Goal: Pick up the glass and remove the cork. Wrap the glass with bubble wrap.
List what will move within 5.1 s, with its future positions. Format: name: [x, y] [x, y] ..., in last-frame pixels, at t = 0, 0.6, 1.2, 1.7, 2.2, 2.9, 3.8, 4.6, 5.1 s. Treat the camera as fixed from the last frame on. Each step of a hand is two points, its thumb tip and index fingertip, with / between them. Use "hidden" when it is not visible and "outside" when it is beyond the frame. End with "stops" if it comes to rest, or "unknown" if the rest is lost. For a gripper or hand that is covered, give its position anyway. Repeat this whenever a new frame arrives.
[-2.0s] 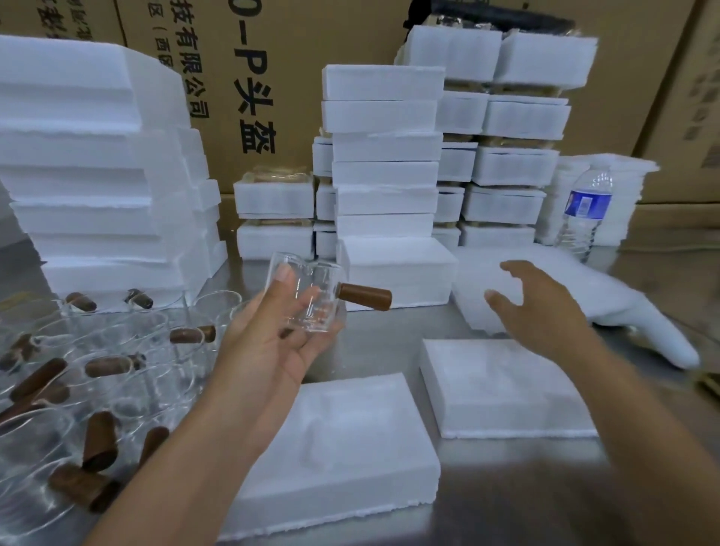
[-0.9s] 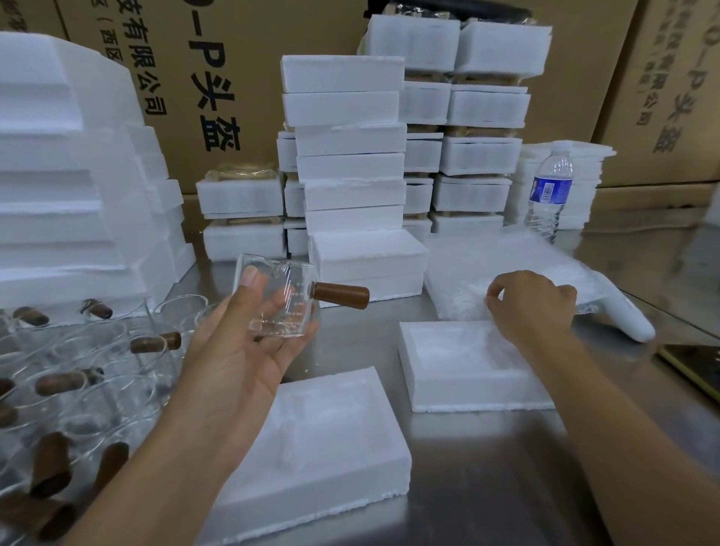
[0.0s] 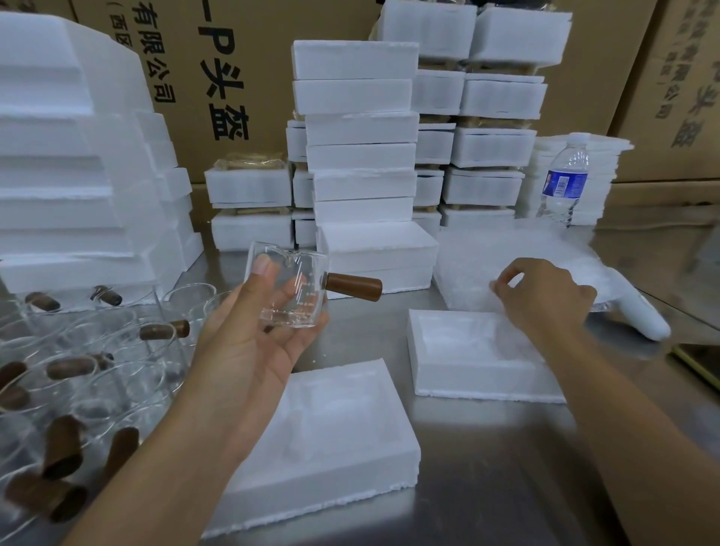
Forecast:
glass cup with wooden handle: [289, 285] [227, 260] [272, 276] [367, 248] [384, 243] [404, 247] [379, 288] [353, 294] [331, 300]
bubble wrap bag: [506, 261] [352, 290] [336, 363] [336, 363] [321, 343] [302, 296] [332, 301] [344, 314] [353, 323]
left hand: [266, 263]/[291, 258] [178, 232]/[237, 234] [260, 257]/[278, 248] [398, 364]/[320, 261] [379, 356]/[366, 344] [327, 323]/[319, 326] [314, 309]/[314, 301] unknown
right hand: [498, 274]/[502, 282] [355, 320]/[361, 327] [368, 288]/[375, 250] [399, 274]/[388, 268] [415, 269]/[406, 271] [434, 260]/[421, 264] [410, 303]/[410, 322] unknown

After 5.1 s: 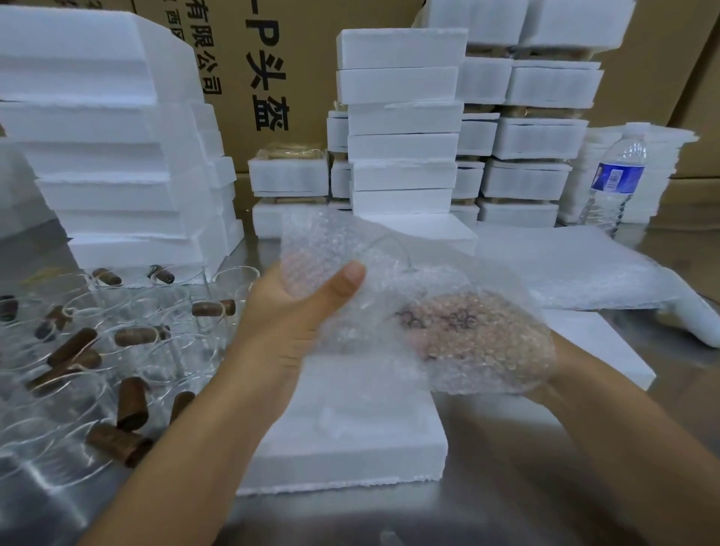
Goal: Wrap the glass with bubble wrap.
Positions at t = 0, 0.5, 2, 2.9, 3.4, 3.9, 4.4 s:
glass cup with wooden handle: [377, 284] [332, 278] [342, 293] [377, 302] [378, 317] [388, 321] [391, 332]
bubble wrap bag: [405, 304] [389, 282] [370, 230] [401, 241] [387, 263] [393, 288] [403, 315]
left hand: [365, 268]/[335, 245] [320, 253]/[340, 248] [301, 251]/[354, 251] [392, 289]/[374, 253] [368, 284]/[378, 254] [403, 300]/[392, 244] [419, 333]/[417, 310]

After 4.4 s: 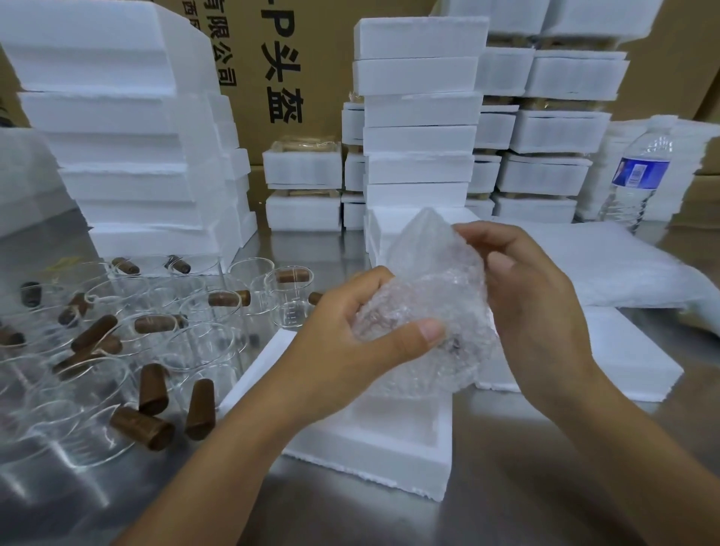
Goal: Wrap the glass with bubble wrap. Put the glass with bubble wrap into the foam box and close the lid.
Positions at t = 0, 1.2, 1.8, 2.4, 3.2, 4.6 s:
glass cup with wooden handle: [411, 324] [391, 314] [398, 328] [396, 307] [564, 275] [531, 347]
bubble wrap bag: [428, 306] [399, 312] [409, 327] [406, 310] [576, 276] [547, 349]
left hand: [440, 326]/[437, 303] [461, 352]/[411, 241] [446, 347]/[400, 318] [383, 282]/[398, 244] [465, 323]/[477, 307] [539, 379]/[536, 332]
right hand: [479, 258]/[456, 241] [431, 295]/[418, 353] [478, 269]/[416, 305] [447, 279]/[440, 299] [613, 238]/[605, 254] [548, 338]/[552, 339]

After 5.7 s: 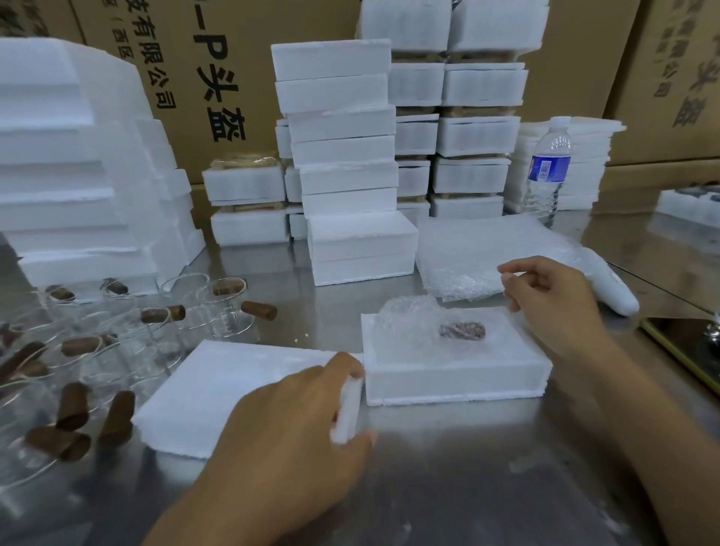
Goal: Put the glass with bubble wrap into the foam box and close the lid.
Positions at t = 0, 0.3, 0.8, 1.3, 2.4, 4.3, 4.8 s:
white foam box lid: [248, 394] [232, 370] [424, 177] [462, 274] [461, 306] [451, 318] [437, 315]
white foam box base: [453, 360] [453, 360] [453, 360] [453, 360] [453, 360] [438, 371] [420, 372]
left hand: [383, 418]/[368, 361] [352, 368]/[359, 308] [341, 210]/[323, 172] [352, 280]/[377, 261] [372, 298]/[374, 288] [359, 291]/[357, 288] [362, 299]/[355, 304]
right hand: [504, 272]/[494, 269] [508, 279]/[498, 274] [535, 224]/[513, 227] [533, 230]/[516, 232] [508, 262]/[494, 270] [487, 278]/[483, 302] [475, 282]/[461, 290]

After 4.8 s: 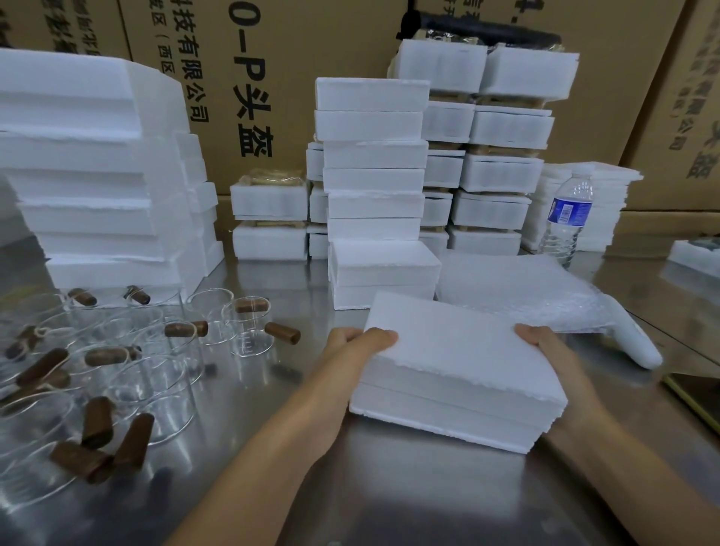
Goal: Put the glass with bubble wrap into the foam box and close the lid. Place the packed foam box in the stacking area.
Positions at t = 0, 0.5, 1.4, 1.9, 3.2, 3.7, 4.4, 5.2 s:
white foam box lid: [464, 355] [440, 350] [413, 332] [424, 326] [389, 210] [391, 220] stops
white foam box base: [448, 414] [431, 416] [420, 391] [430, 382] [390, 247] stops
left hand: [400, 337]/[383, 337] [382, 334]/[392, 340] [371, 323]/[372, 326] [368, 319]/[371, 316] [383, 344]/[394, 331] unknown
right hand: [505, 326]/[490, 332] [517, 303]/[476, 303] [483, 334]/[456, 320] [493, 333]/[467, 313] [429, 191]/[442, 221] unknown

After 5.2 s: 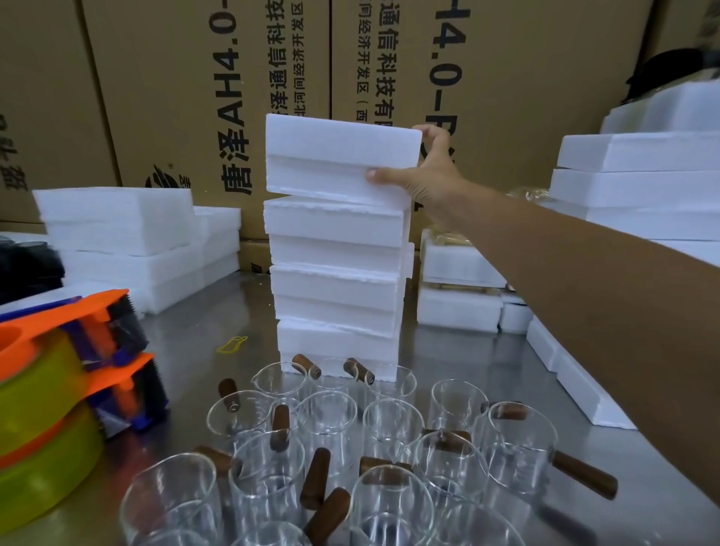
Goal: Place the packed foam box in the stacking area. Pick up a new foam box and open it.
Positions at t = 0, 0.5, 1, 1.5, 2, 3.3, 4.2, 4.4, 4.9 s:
glass cup with wooden handle: [520, 447] [520, 447] [520, 447] [520, 447] [520, 447] [520, 447] [520, 447] [528, 431] [640, 401]

